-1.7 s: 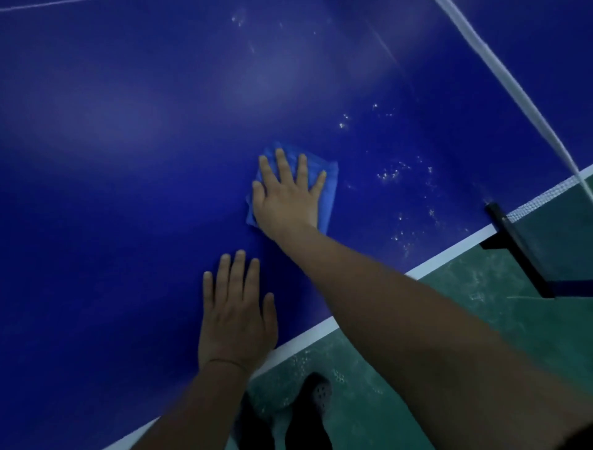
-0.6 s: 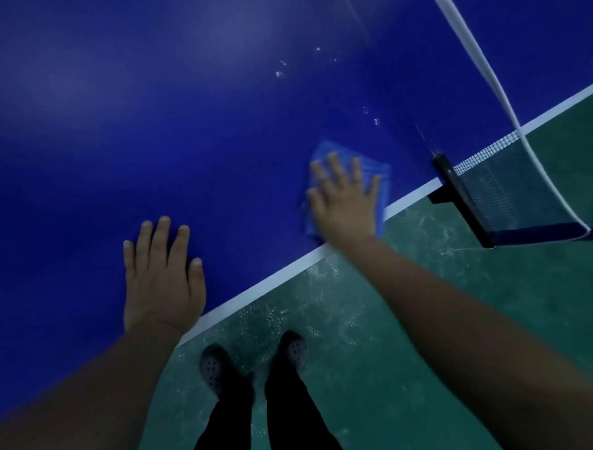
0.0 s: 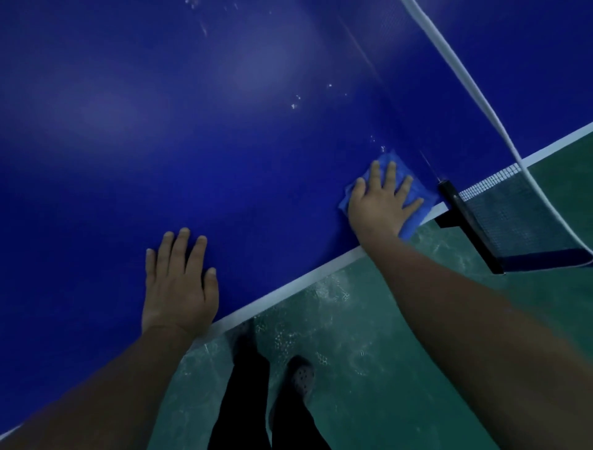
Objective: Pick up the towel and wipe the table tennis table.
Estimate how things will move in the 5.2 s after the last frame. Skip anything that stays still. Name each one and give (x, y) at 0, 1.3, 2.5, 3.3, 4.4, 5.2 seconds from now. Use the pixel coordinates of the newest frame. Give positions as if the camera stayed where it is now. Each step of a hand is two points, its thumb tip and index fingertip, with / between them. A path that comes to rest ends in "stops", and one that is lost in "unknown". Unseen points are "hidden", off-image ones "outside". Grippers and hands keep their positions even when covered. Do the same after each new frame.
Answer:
blue towel: (387, 196) (333, 128) (433, 220) (382, 177) (225, 118) (213, 2)
left hand: (208, 268)/(195, 241) (225, 180)/(212, 163) (222, 175)/(208, 156) (225, 177)/(212, 159) (173, 133)/(162, 120) (152, 76)/(128, 62)
right hand: (362, 180)/(378, 163) (311, 115)/(325, 98) (433, 209)/(437, 208) (371, 159)/(381, 153) (200, 128)/(187, 112) (186, 1)/outside

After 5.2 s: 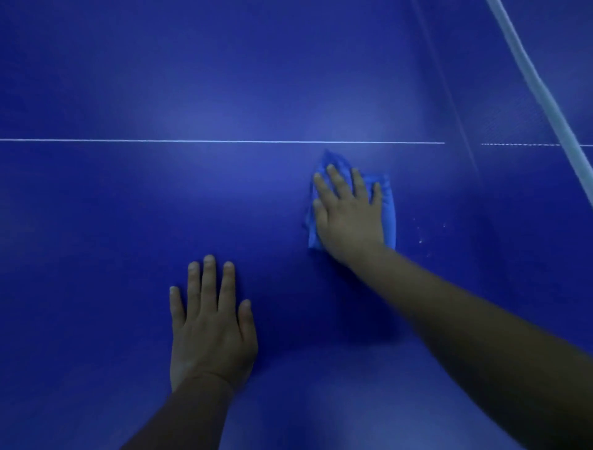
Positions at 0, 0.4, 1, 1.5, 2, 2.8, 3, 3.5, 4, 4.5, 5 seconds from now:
blue towel: (351, 205) (358, 168) (398, 173) (405, 161) (427, 147) (444, 257) (427, 174) (458, 144) (464, 269) (439, 417) (442, 388)
left hand: (242, 300)/(221, 265) (241, 302)/(220, 267) (243, 298)/(220, 264) (244, 298)/(223, 265) (245, 297)/(222, 264) (246, 297)/(224, 264) (246, 297)/(223, 265) (245, 298)/(223, 265) (249, 299)/(224, 262) (243, 299)/(220, 263) (304, 415)/(286, 359)
right hand: (320, 199)/(322, 173) (334, 158)/(338, 136) (363, 194)/(359, 166) (377, 152)/(379, 131) (404, 137)/(409, 120) (411, 239)/(424, 214) (400, 163)/(408, 144) (443, 131)/(453, 117) (425, 259)/(427, 227) outside/(377, 416) (398, 381)/(398, 336)

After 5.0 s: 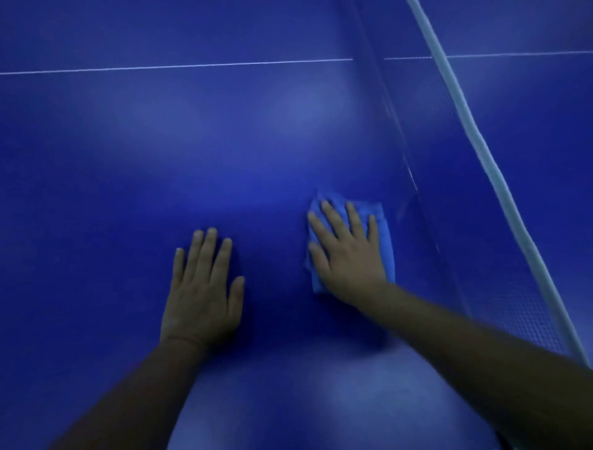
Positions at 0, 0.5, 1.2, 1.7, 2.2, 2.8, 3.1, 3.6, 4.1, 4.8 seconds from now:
blue towel: (349, 244) (417, 214) (429, 390) (468, 448) outside outside (483, 438) (436, 330) (387, 279) (251, 319)
left hand: (237, 276)/(220, 242) (235, 277)/(223, 246) (239, 299)/(233, 266) outside/(325, 423) outside/(334, 427) (319, 446)/(327, 401) (305, 435)/(312, 388) (232, 404)/(237, 362) (209, 408)/(206, 360) (103, 445)/(106, 392)
right hand: (314, 243)/(315, 214) (397, 196)/(416, 180) (415, 364)/(435, 344) (470, 421)/(487, 403) (449, 447)/(455, 424) outside/(473, 445) (480, 413)/(486, 404) (431, 311)/(436, 303) (368, 261)/(378, 247) (208, 310)/(216, 272)

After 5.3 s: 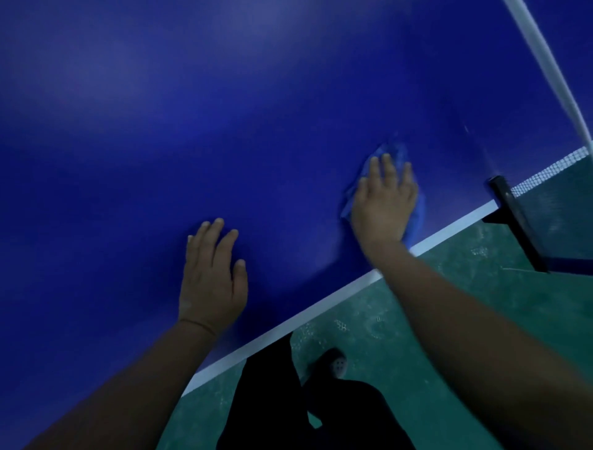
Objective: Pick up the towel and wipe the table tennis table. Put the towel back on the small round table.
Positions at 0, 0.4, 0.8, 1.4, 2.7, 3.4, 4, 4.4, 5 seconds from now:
blue towel: (385, 197) (434, 201) (380, 82) (391, 68) (514, 326) outside outside outside outside
left hand: (239, 257)/(231, 234) (344, 208)/(329, 172) (350, 208)/(339, 172) (349, 211)/(339, 174) (430, 262)/(419, 233) outside outside outside outside
right hand: (366, 178)/(375, 159) (415, 189)/(419, 171) (361, 70)/(365, 46) (376, 48)/(387, 29) (524, 317)/(522, 308) outside outside outside outside

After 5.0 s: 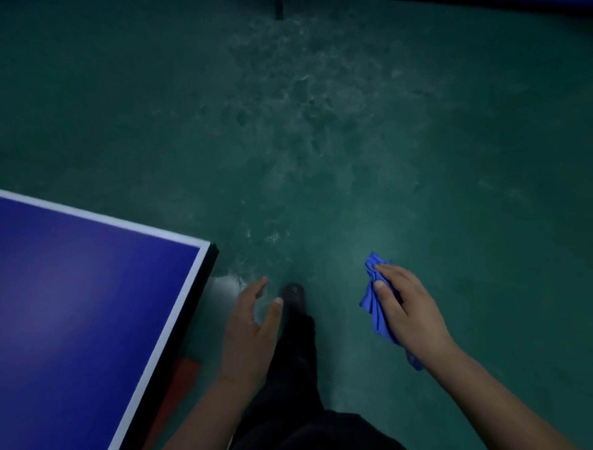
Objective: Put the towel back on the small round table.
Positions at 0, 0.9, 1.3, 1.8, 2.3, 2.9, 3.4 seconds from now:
blue towel: (382, 302) (343, 17) outside outside outside outside outside
left hand: (276, 300)/(268, 277) (293, 13)/(289, 2) outside outside outside outside outside
right hand: (378, 284)/(372, 269) (340, 9)/(338, 10) outside outside outside outside outside

